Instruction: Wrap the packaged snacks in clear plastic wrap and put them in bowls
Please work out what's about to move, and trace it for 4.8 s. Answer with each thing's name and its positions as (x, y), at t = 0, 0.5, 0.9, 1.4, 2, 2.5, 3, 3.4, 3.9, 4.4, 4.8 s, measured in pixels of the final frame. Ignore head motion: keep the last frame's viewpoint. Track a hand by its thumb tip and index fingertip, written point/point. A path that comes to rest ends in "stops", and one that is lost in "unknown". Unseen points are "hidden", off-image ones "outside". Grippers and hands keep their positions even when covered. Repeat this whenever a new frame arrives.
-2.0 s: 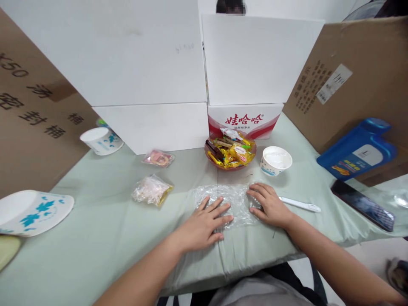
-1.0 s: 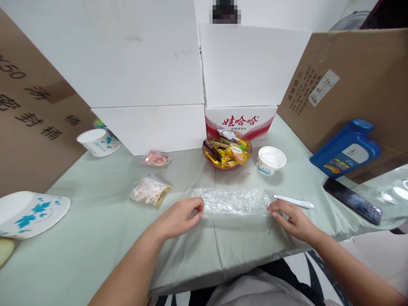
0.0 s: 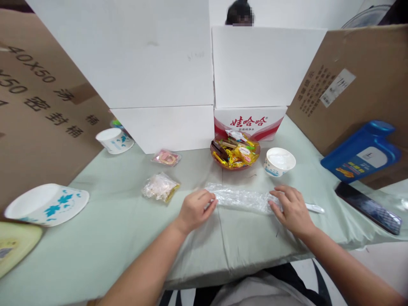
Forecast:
clear plastic wrap sheet: (241, 200) (239, 201) (244, 228) (243, 211) (236, 203) (237, 206) (237, 207) (231, 198) stops
left hand: (214, 198)/(214, 198) (214, 199)/(215, 194) (231, 222)/(234, 217) (227, 233)/(243, 235) (227, 222)/(234, 218) (229, 228)/(234, 221) (229, 228)/(235, 214) (227, 216)/(228, 214) (226, 216)/(229, 213) (225, 213)/(231, 206) (227, 217)/(233, 210)
right hand: (270, 203)/(268, 194) (268, 242)/(259, 212) (272, 265)/(260, 262) (247, 196)/(241, 197) (235, 188)/(234, 188) (235, 187)/(236, 186) (238, 198)/(233, 193) (236, 225)/(232, 215) (238, 209)/(236, 213) (234, 192)/(237, 193) (235, 200)/(229, 195)

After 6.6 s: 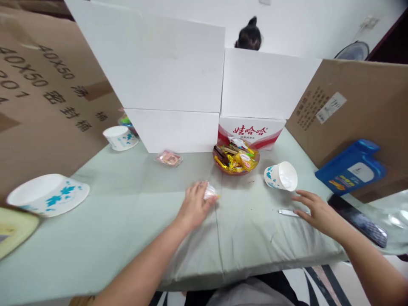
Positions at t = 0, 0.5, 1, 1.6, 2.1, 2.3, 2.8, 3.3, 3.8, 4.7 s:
clear plastic wrap sheet: (210, 192) (225, 207) (227, 209) (231, 212) (236, 206) (236, 206) (233, 203) (235, 202) (235, 213) (238, 222)
yellow packaged snack: (211, 196) (227, 212) (229, 214) (231, 216) (240, 208) (240, 206) (237, 205) (239, 207) (239, 207) (246, 143)
white utility knife: (292, 213) (288, 211) (239, 214) (294, 222) stops
white paper bowl with blue pattern: (280, 177) (270, 175) stops
left hand: (210, 194)/(205, 183) (222, 216)/(224, 203) (221, 217)/(223, 200) (223, 215)/(228, 210) (208, 205)/(211, 198) (200, 201)/(204, 190) (211, 199)/(215, 195) (213, 200)/(217, 190) (216, 218)/(215, 220) (222, 222)/(222, 201)
right hand: (293, 206)/(290, 197) (288, 213)/(284, 211) (246, 217)/(235, 211) (234, 228)/(234, 200) (262, 202)/(264, 199) (274, 199)/(277, 190) (251, 207)/(246, 200) (249, 195)/(246, 192) (251, 241)/(244, 237) (247, 153)/(246, 138)

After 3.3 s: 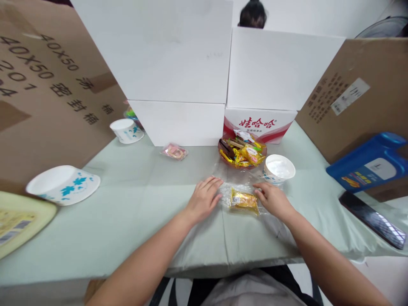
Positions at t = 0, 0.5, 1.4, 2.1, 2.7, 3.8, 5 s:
clear plastic wrap sheet: (241, 197) (242, 208) (244, 217) (232, 222) (237, 223) stops
yellow packaged snack: (244, 201) (244, 201) (254, 136) (248, 139) stops
left hand: (219, 194)/(223, 185) (222, 212)/(221, 214) (228, 216)/(228, 195) (222, 203)/(220, 198) (226, 214)/(226, 189) (206, 207)/(205, 200) (232, 240)/(233, 210)
right hand: (256, 191)/(252, 187) (257, 236)/(250, 232) (255, 147)/(254, 131) (244, 223)/(244, 197) (250, 216)/(253, 192) (276, 207)/(272, 197) (250, 228)/(247, 205)

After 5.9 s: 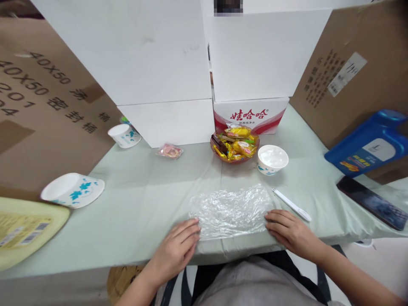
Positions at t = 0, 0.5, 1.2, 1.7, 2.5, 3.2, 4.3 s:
clear plastic wrap sheet: (231, 213) (228, 207) (227, 201) (226, 200) (254, 217) (252, 203) (244, 197)
left hand: (194, 242)/(201, 240) (192, 209)/(196, 208) (193, 198)/(194, 196) (215, 215)/(214, 196) (245, 222)/(246, 208) (239, 223)/(250, 216) (237, 212)/(244, 207)
right hand: (273, 232)/(264, 228) (263, 208)/(258, 203) (258, 192)/(257, 190) (242, 218)/(237, 196) (283, 257)/(274, 256) (246, 183)/(240, 185) (244, 196)/(240, 191)

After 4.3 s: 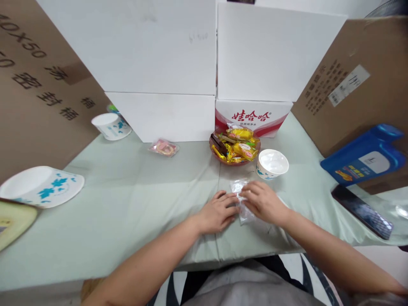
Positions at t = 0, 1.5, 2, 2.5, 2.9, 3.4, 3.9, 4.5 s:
clear plastic wrap sheet: (243, 202) (243, 200) (239, 199) (267, 165) hidden hidden hidden hidden
pink packaged snack: (164, 148) (164, 148) (164, 148) (164, 148) (164, 148) (167, 150) (206, 185) (222, 199)
clear plastic wrap sheet: (162, 148) (162, 148) (162, 148) (162, 148) (162, 148) (168, 150) (205, 183) (222, 197)
left hand: (234, 218)/(241, 212) (232, 215)/(242, 208) (231, 214)/(239, 210) (230, 213)/(237, 209) (232, 217)/(238, 209) (177, 157)/(170, 145) (197, 181)/(203, 183) (210, 204)/(210, 192)
right hand: (243, 202)/(239, 196) (243, 190)/(244, 192) (244, 205)/(239, 206) (270, 169)/(263, 164) (259, 168)/(260, 165) (261, 166)/(259, 166) (257, 166)/(258, 161) (284, 195)/(282, 186)

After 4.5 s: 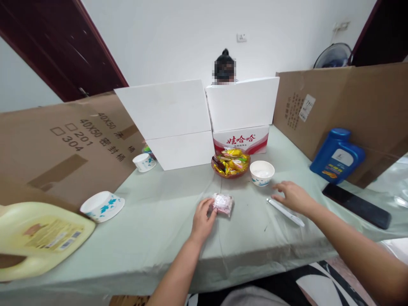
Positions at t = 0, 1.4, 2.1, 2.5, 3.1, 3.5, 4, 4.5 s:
pink packaged snack: (223, 204) (232, 208) (236, 212) (233, 208) (233, 208) (229, 214) stops
clear plastic wrap sheet: (222, 202) (232, 208) (235, 210) (230, 208) (232, 210) (234, 216) (234, 227) (232, 231)
left hand: (214, 209)/(213, 199) (229, 214)/(231, 204) (231, 214)/(234, 209) (221, 209)/(223, 207) (223, 208)/(224, 196) (225, 226)/(232, 226) (221, 231)/(224, 231) (219, 236)/(219, 209)
right hand: (273, 195)/(272, 189) (236, 218)/(231, 202) (242, 212)/(240, 213) (237, 212)/(234, 201) (243, 201)/(242, 189) (246, 223)/(239, 223) (249, 242)/(247, 246) (252, 231)/(250, 211)

